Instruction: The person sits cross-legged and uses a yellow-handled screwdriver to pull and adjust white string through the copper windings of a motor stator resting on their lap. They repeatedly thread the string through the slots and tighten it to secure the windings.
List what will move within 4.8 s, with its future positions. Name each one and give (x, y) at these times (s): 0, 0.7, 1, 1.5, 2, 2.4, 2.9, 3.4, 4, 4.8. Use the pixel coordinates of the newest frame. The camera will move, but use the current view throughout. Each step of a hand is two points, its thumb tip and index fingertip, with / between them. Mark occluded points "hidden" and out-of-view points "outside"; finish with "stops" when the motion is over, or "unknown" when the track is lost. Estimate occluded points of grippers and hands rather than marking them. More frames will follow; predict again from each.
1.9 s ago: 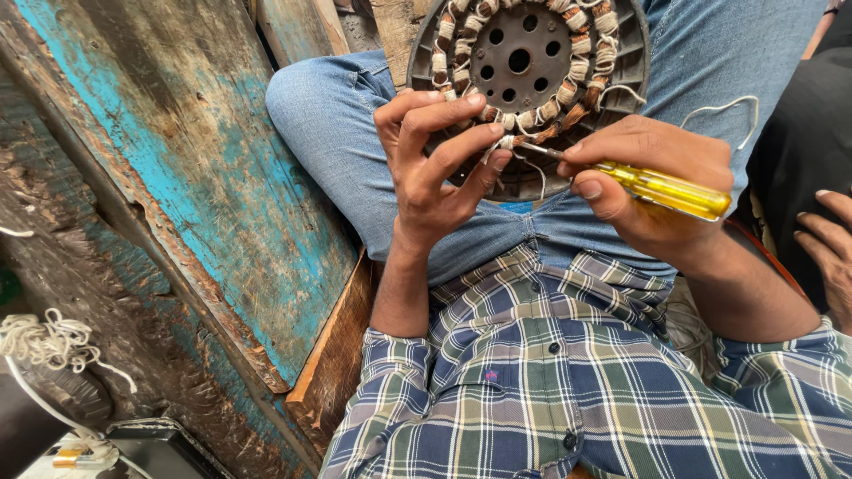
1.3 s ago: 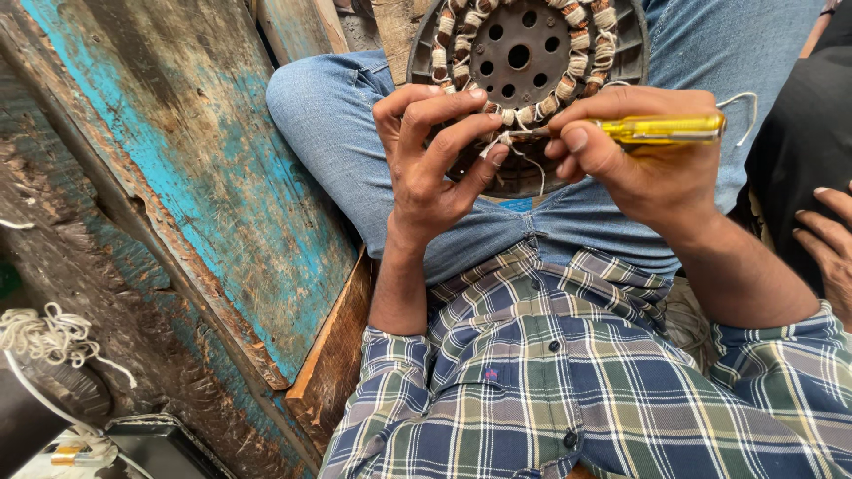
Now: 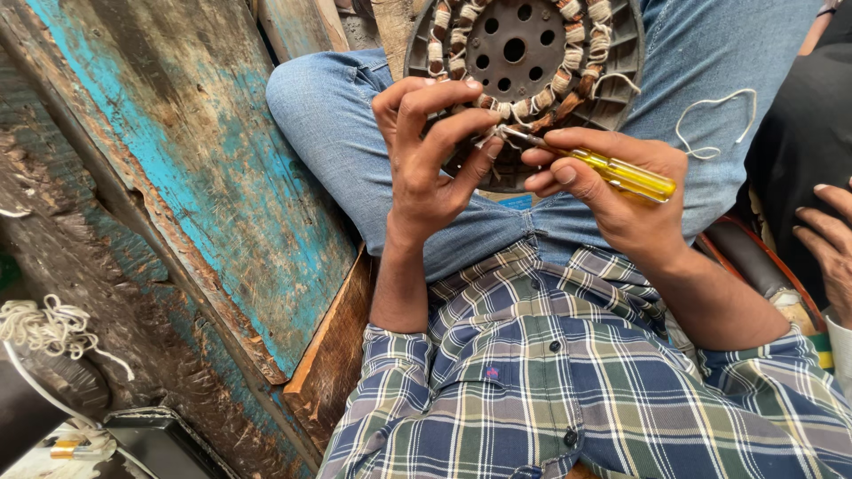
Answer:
yellow-handled screwdriver: (596, 162) (614, 166) (603, 161) (603, 154) (625, 153) (626, 155) (551, 125) (514, 133) (533, 145) (587, 143)
long white lacing string: (516, 136) (532, 160) (531, 157) (520, 142) (535, 169) (538, 165) (535, 180) stops
left hand: (501, 138)/(496, 117) (501, 138)/(495, 120) (504, 142)/(499, 121) (505, 142)/(497, 121) (510, 127)/(499, 113) (512, 126)/(495, 120) (457, 126)/(439, 115) (472, 111)/(460, 87) stops
right hand: (565, 163)/(551, 129) (577, 161)/(567, 137) (562, 157)/(555, 134) (584, 155)/(557, 135) (590, 154)/(594, 121) (586, 149)/(598, 119) (521, 147)/(514, 124) (531, 138)/(514, 112) (546, 142)/(513, 139) (544, 144)/(546, 124)

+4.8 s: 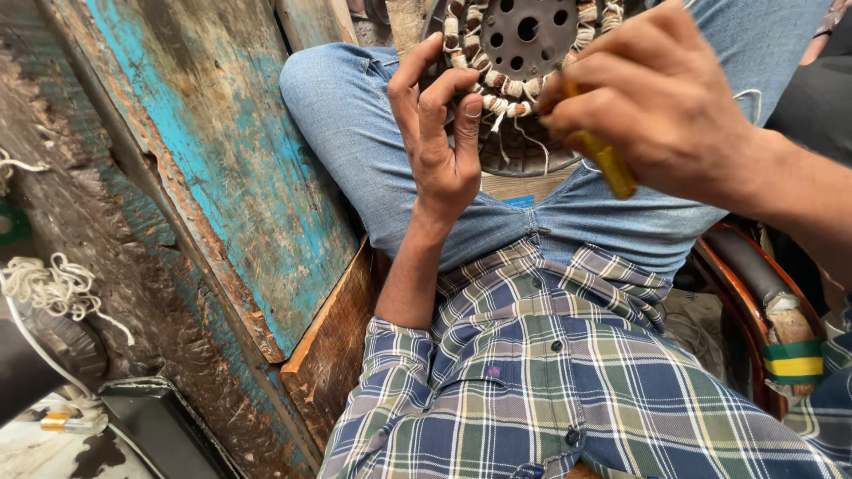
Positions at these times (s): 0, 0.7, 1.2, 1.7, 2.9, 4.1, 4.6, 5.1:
yellow-handled screwdriver: (591, 133) (554, 144) (643, 193) (658, 151) (630, 175) (693, 131) (659, 160) (664, 156)
round motor stator with copper windings: (528, 29) (528, 26) (525, 33) (504, 88) (500, 82) (505, 85) (513, 81) (503, 86)
left hand: (477, 99)/(472, 76) (479, 97)/(472, 72) (503, 131)/(500, 72) (572, 152)/(521, 121) (568, 146)/(554, 130) (564, 160)/(558, 145) (558, 129)/(571, 107) (525, 113)/(528, 99)
right hand: (549, 135)/(552, 113) (542, 126)/(532, 111) (593, 191)/(588, 142) (615, 196)/(656, 98) (616, 188)/(623, 165) (667, 175)/(690, 118) (649, 170)/(668, 138) (654, 173)/(652, 155)

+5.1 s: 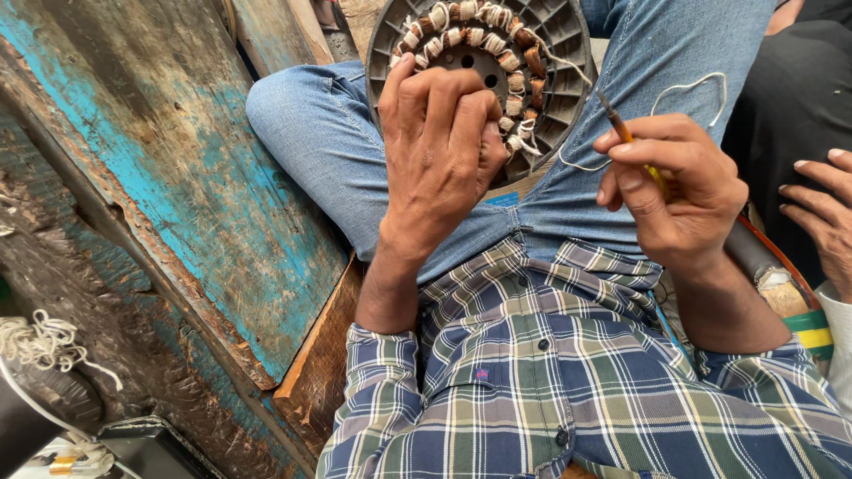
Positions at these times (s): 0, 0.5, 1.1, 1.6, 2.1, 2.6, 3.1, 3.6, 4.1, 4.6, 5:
yellow-handled screwdriver: (632, 146) (657, 151) (646, 167) (631, 152) (639, 126) (673, 101) (612, 180) (598, 200) (571, 192) (573, 206) (566, 193)
long white lacing string: (575, 165) (575, 165) (570, 164) (569, 163) (573, 166) (575, 165) (566, 161) (545, 139) (544, 136) (536, 130) (533, 130)
left hand: (490, 118)/(490, 104) (490, 126)/(496, 105) (536, 150)/(511, 116) (535, 145)/(524, 125) (535, 151)/(522, 136) (538, 149)/(519, 133) (536, 142)/(526, 105) (537, 142)/(532, 110) (535, 141)/(530, 114) (531, 139)/(520, 105) (530, 145)/(520, 110)
right hand: (625, 164)/(620, 147) (606, 217)/(666, 109) (599, 171)/(613, 134) (590, 155)/(599, 121) (601, 134)/(602, 103) (619, 115)/(628, 82) (575, 178)/(606, 150) (563, 191)/(594, 172) (546, 167)/(569, 164) (551, 173)/(553, 163) (539, 187)/(543, 173)

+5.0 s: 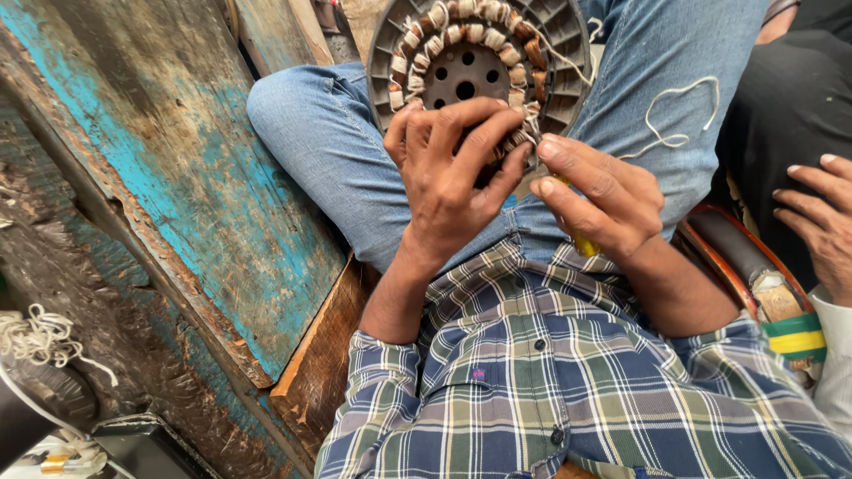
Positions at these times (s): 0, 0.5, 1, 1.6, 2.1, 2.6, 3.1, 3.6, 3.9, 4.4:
yellow-handled screwdriver: (564, 194) (580, 190) (607, 158) (626, 110) (592, 132) (582, 87) (591, 108) (590, 127) (578, 135) (604, 136)
long white lacing string: (532, 132) (534, 124) (557, 142) (565, 94) (554, 103) (521, 82) (534, 122) (543, 120) (536, 120) (547, 120)
left hand: (529, 147)/(520, 112) (524, 123)/(524, 88) (518, 120)/(515, 113) (536, 97)/(535, 86) (546, 76)/(552, 52) (519, 101)/(515, 70) (505, 134)/(507, 112) (506, 84)/(506, 60) (502, 89)/(506, 70) (503, 94)/(500, 74)
right hand: (537, 188)/(542, 174) (541, 188)/(563, 177) (551, 147)/(563, 115) (582, 88)/(600, 84) (533, 142)/(555, 99) (526, 90)/(532, 79) (539, 124)/(566, 101) (557, 121)/(571, 124) (549, 136)/(563, 121) (567, 134)/(578, 130)

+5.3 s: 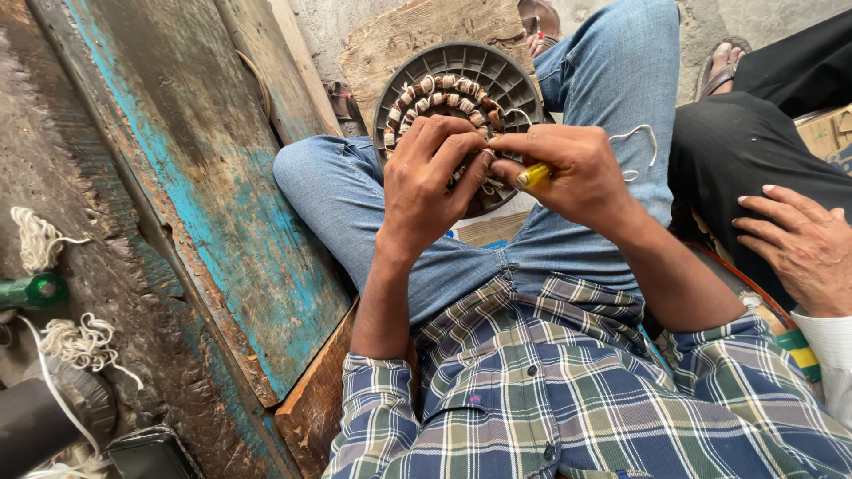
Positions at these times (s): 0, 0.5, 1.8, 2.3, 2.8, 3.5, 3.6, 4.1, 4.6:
yellow-handled screwdriver: (538, 173) (531, 194) (525, 178) (645, 152) (802, 90) (520, 159) (525, 151) (529, 176) (541, 171)
round motor stator with copper windings: (443, 137) (443, 140) (451, 159) (451, 159) (451, 159) (456, 136) (457, 123) (448, 120) (449, 114)
long white lacing string: (490, 152) (498, 182) (412, 146) (401, 106) (665, 94) (656, 86) (657, 80) (663, 75) (657, 69)
left hand: (489, 155)/(480, 142) (488, 194)/(485, 182) (284, 73)/(314, 65) outside unknown
right hand: (498, 171)/(498, 143) (516, 204)/(509, 182) (487, 169)/(509, 166) (615, 109)/(629, 127) (747, 92)/(756, 71) (522, 170)/(521, 145) (520, 161)/(519, 139) (511, 167)/(500, 141) (501, 162)/(506, 150)

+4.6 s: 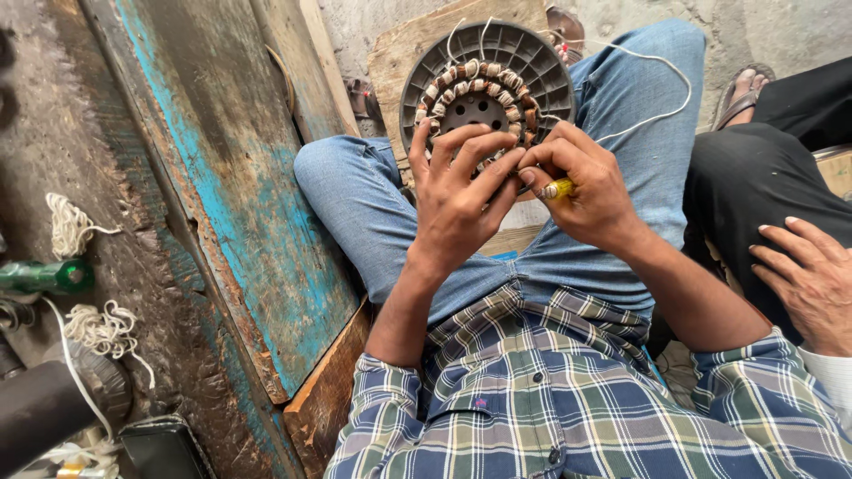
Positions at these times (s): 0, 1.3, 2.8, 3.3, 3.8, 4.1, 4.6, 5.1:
yellow-handled screwdriver: (560, 189) (552, 169) (561, 152) (561, 170) (652, 160) (835, 134) (572, 199) (538, 188)
long white lacing string: (686, 96) (685, 94) (521, 160) (479, 129) (438, 109) (723, 118) (635, 121) (633, 121)
left hand: (517, 180)/(518, 156) (515, 170)/(515, 157) (511, 165)/(513, 149) (448, 32)/(436, 5) outside unknown
right hand: (521, 177)/(527, 165) (524, 168)/(528, 160) (526, 173)/(527, 169) (518, 192)/(524, 178) (628, 174)/(630, 175) outside (541, 179)/(545, 160) (537, 188)/(529, 167)

